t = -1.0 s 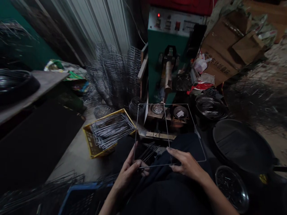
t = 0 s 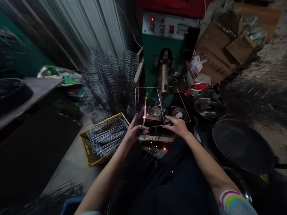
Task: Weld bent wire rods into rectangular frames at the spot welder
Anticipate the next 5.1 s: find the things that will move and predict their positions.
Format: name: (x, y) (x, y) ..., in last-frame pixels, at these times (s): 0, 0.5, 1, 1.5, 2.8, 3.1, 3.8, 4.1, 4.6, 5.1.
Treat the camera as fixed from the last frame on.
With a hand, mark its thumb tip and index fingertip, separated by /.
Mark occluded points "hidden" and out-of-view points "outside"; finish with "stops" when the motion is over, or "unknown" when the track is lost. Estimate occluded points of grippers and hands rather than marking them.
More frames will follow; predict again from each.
rectangular wire frame: (161, 107) (157, 95) (157, 94) (158, 94) hidden hidden (167, 123) stops
straight wire rod: (161, 106) (157, 95) (156, 93) (157, 94) hidden hidden hidden hidden hidden hidden
left hand: (143, 127)/(137, 115) (142, 110)/(137, 102) stops
right hand: (165, 127)/(165, 117) (163, 110)/(169, 110) (164, 108)/(168, 108) (180, 98)/(179, 101) (230, 166)/(229, 164) (227, 177)/(223, 174) (230, 182)/(228, 181) (226, 181)/(224, 179) unknown

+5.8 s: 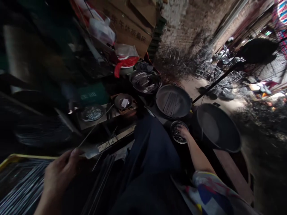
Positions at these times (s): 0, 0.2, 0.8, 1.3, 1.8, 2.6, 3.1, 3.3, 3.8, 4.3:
rectangular wire frame: (98, 137) (99, 136) (97, 130) (84, 129) (72, 127) (67, 122) (62, 122) (59, 123) (56, 121) (59, 119)
small metal pins: hidden hidden hidden (134, 113) (90, 124) (72, 121) (69, 120) (66, 121) (63, 118) (69, 117)
left hand: (78, 150)/(82, 152) (80, 148)/(84, 152) (81, 148)/(86, 152) (73, 155)/(75, 164) (59, 153)/(69, 157) (57, 148)/(72, 150) (53, 150)/(68, 152) (52, 151)/(67, 153) (50, 149)/(65, 151) (51, 146)/(63, 151)
right hand: (176, 128)/(176, 126) (177, 128)/(177, 125) (173, 122)/(174, 121) (133, 117)/(133, 114) (87, 127)/(93, 125) (69, 120)/(77, 122) (64, 121)/(75, 121) (63, 121)/(74, 121) (60, 119)/(72, 120) (62, 117)/(76, 120)

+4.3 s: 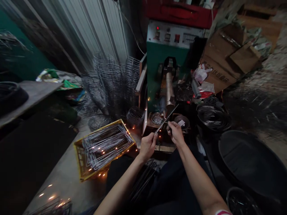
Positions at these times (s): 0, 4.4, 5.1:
right hand: (168, 121)/(169, 125) (225, 157)/(234, 158) (234, 161)/(236, 163)

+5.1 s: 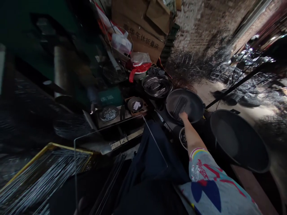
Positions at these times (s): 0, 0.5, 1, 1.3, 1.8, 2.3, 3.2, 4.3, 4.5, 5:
rectangular wire frame: hidden (125, 151) (102, 158) (100, 162) (110, 159) (113, 160) (116, 156) (110, 152) (108, 151) (103, 145)
straight wire rod: hidden (153, 120) (134, 131) (137, 132) (131, 139) (127, 144) (116, 153) (110, 150) (109, 148) (105, 143)
right hand: (178, 114)/(180, 114) (160, 133)/(157, 123) (146, 165)/(138, 144) (147, 162)/(141, 141) (146, 175)/(134, 154) (142, 172)/(130, 155) (135, 186)/(121, 168) (133, 180)/(114, 167) (133, 178)/(113, 165) (126, 171)/(111, 157)

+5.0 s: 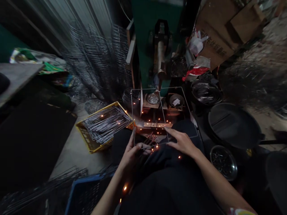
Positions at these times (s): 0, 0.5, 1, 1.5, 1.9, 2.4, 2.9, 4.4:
rectangular wire frame: (162, 115) (156, 81) (155, 78) (154, 78) (157, 102) (169, 123) (166, 108) (156, 99)
straight wire rod: (164, 115) (155, 81) (154, 76) (154, 77) (157, 102) (166, 122) hidden hidden
left hand: (143, 144)/(135, 129) (140, 100)/(134, 92) (138, 94)/(132, 86) (138, 94)/(133, 86) (136, 122)/(132, 111) (132, 103)/(136, 106) (156, 116)/(156, 116) (148, 111)/(148, 115)
right hand: (168, 143)/(165, 126) (163, 98)/(164, 87) (161, 91)/(163, 83) (176, 83)/(178, 82) (184, 113)/(182, 116) (200, 132)/(197, 131) (214, 157)/(216, 159) (168, 94)/(169, 97)

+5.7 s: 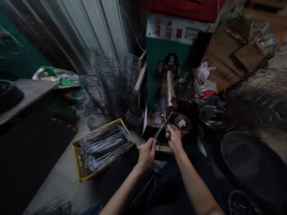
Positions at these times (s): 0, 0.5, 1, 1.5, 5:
rectangular wire frame: (163, 125) (164, 125) (168, 121) (169, 119) hidden
left hand: (156, 141)/(157, 145) (155, 138)/(157, 142) (158, 134)/(158, 140) (157, 130)/(158, 134) outside/(127, 192)
right hand: (167, 125)/(168, 128) (167, 123)/(168, 126) (171, 121)/(172, 125) (171, 119)/(172, 123) (244, 163)/(243, 159)

